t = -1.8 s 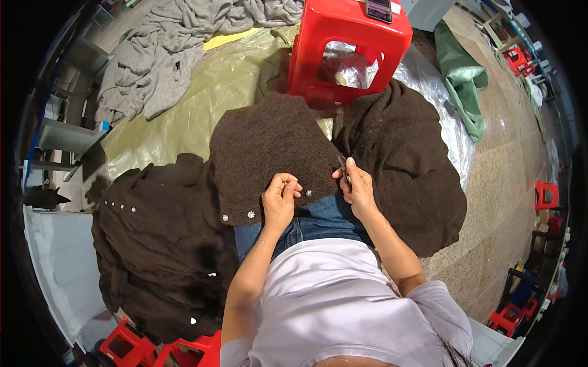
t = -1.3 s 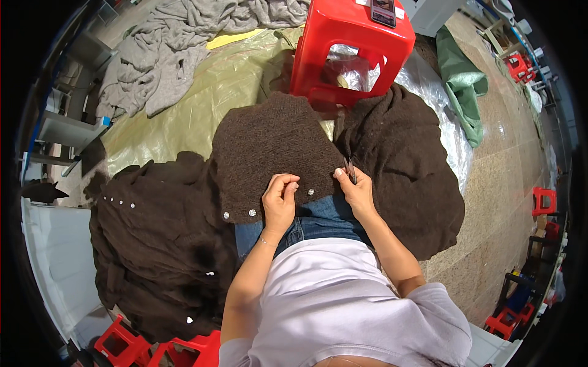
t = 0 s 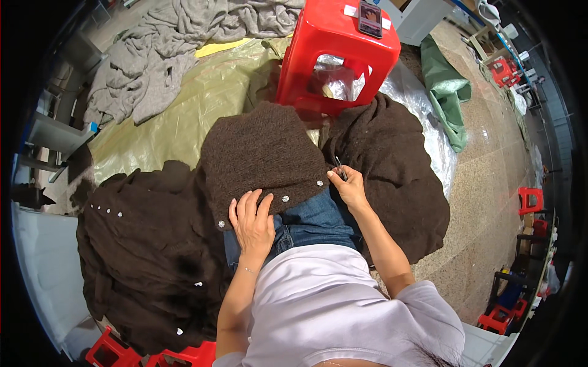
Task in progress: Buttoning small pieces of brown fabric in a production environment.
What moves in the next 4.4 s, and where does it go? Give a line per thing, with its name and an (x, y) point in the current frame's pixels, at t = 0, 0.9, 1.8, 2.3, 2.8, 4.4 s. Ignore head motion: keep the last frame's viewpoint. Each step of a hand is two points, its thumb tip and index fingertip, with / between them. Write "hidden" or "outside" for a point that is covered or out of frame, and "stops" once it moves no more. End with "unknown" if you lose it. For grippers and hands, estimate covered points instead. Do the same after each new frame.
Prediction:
brown knit cardigan with buttons: (262, 161) (255, 163) (185, 160) (358, 86) (486, 123) (338, 173)
small metal thread snips: (341, 170) (340, 171) (271, 174) (547, 97) hidden (252, 194)
left hand: (269, 215)/(270, 198) (265, 210)/(264, 205) (209, 180)/(202, 169) (196, 102)/(205, 83) (499, 36)/(497, 30) (147, 204)/(148, 210)
right hand: (329, 172)/(331, 176) (323, 177)/(328, 171) (283, 178)/(262, 170) (535, 80)/(536, 78) unknown

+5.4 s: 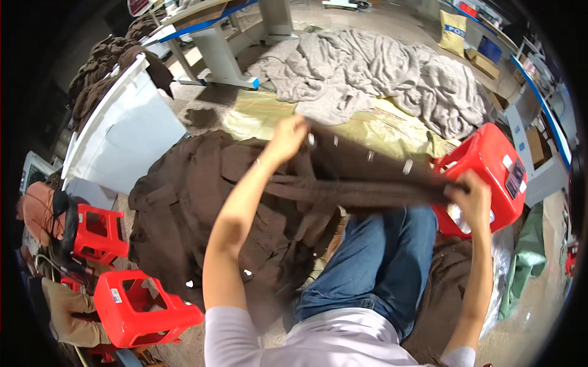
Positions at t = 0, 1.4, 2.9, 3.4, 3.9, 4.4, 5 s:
brown knit cardigan with buttons: (345, 174) (387, 224) (380, 224) (383, 225) (388, 226) stops
small metal thread snips: hidden (446, 288) (413, 288) (405, 292) (402, 288) (402, 288) (417, 288)
left hand: (302, 129)/(305, 128) (333, 213)/(336, 214) (339, 252)/(334, 237) (336, 251)/(332, 238) (356, 258)/(353, 251) (361, 259)/(357, 254) (383, 266)/(388, 256)
right hand: (456, 193)/(460, 187) (447, 288)/(447, 281) (410, 281)/(406, 274) (401, 283)/(398, 277) (398, 281)/(397, 275) (397, 280)/(398, 274) (409, 279)/(408, 275)

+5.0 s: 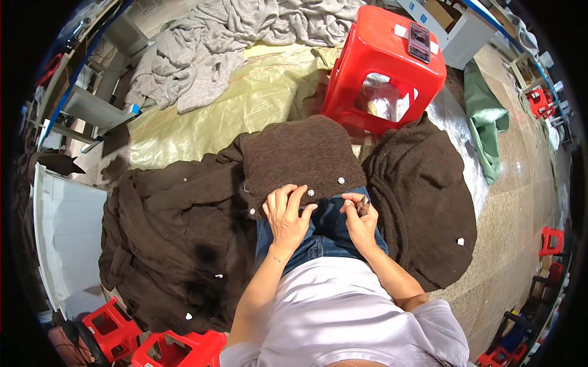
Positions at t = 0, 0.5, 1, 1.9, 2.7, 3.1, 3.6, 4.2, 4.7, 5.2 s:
small metal thread snips: (362, 206) (373, 204) (372, 204) (337, 192) (336, 189) (397, 167) (445, 65) (415, 117) (366, 185) (332, 209)
left hand: (308, 204)/(304, 193) (315, 205)/(311, 203) (332, 205)/(333, 196) (324, 185)/(325, 186) (325, 186)/(325, 187) (329, 235)/(316, 239) (331, 226)/(326, 226) (332, 228)/(327, 230) (305, 201)/(314, 208) (296, 204)/(307, 213)
right hand: (347, 202)/(344, 198) (359, 198)/(358, 194) (357, 198)/(356, 194) (344, 189)/(339, 208) (341, 189)/(340, 206) (390, 159)/(380, 169) (443, 67)/(436, 57) (434, 52)/(433, 46) (350, 179)/(346, 174) (319, 208)/(317, 196)

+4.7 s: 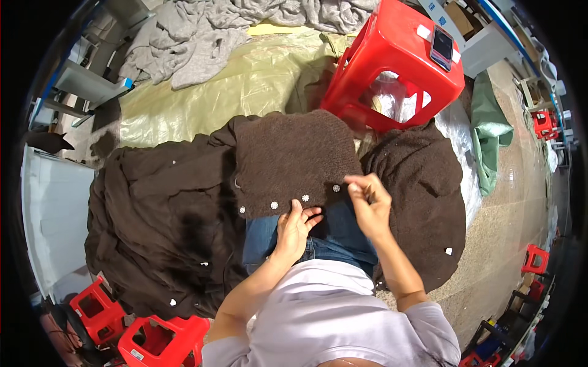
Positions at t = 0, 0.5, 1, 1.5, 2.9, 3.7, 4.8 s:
small metal thread snips: (367, 194) (329, 215) (332, 206) (329, 207) (307, 211) (312, 215) (302, 194)
left hand: (300, 201)/(309, 209) (291, 206)/(302, 216) (297, 208)/(308, 215) (308, 215)/(307, 220) (298, 212)/(300, 209) (267, 221)/(266, 217) (256, 214)/(249, 209)
right hand: (352, 185)/(349, 179) (315, 212)/(314, 200) (314, 205)/(312, 195) (317, 204)/(316, 199) (311, 210)/(306, 226) (310, 220)/(308, 227) (286, 198)/(285, 196)

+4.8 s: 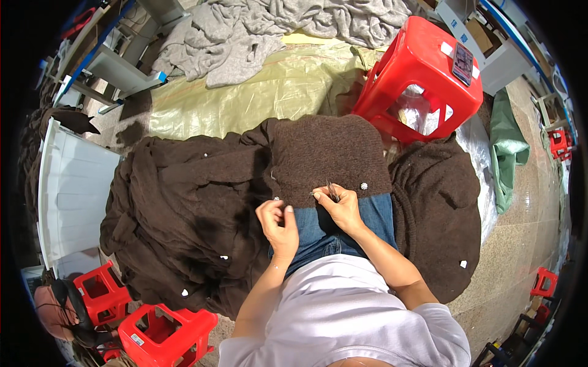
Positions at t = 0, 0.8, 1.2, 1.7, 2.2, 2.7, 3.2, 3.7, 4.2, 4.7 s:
brown knit cardigan with buttons: (327, 158) (318, 159) (314, 160) (313, 161) (315, 161) (317, 161) (316, 161) (314, 159) (339, 132) (391, 116)
small metal thread snips: (333, 192) (334, 196) (308, 201) (307, 201) (307, 203) (305, 203) (304, 204) (281, 208) (479, 149) hidden
left hand: (288, 207)/(281, 201) (275, 204)/(263, 195) (281, 205)/(270, 198) (283, 207)/(272, 199) (284, 207)/(274, 199) (283, 206)/(275, 194) (283, 207)/(277, 196) (255, 201)/(256, 198) (276, 152)/(275, 139) (243, 131)/(241, 130)
right hand: (317, 194)/(316, 193) (317, 198)/(316, 194) (294, 201)/(293, 193) (294, 202)/(293, 196) (296, 202)/(294, 196) (295, 202)/(293, 195) (296, 204)/(293, 196) (282, 214)/(279, 193) (423, 129)/(430, 113) (541, 104)/(542, 95)

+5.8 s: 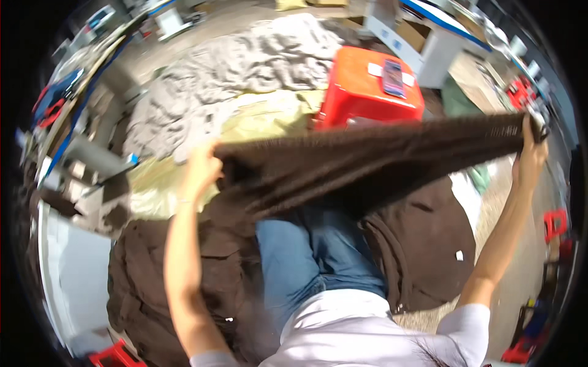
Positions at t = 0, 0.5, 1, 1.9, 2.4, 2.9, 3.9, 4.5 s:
brown knit cardigan with buttons: (358, 165) (477, 160) (498, 177) (396, 207) (396, 207) (396, 207) (396, 207) hidden
brown knit cardigan with buttons: hidden hidden hidden (191, 311) (191, 311) (230, 340) (187, 346) (232, 282)
small metal thread snips: (538, 124) hidden (517, 306) (350, 212) (312, 236) (318, 232) hidden (272, 169)
left hand: (212, 163)/(222, 147) (511, 97)/(503, 104) (445, 132)/(458, 135) (237, 288)/(228, 284) (213, 305)/(205, 313) (254, 308)/(234, 310) (199, 269)/(193, 265) (253, 326)/(260, 339)

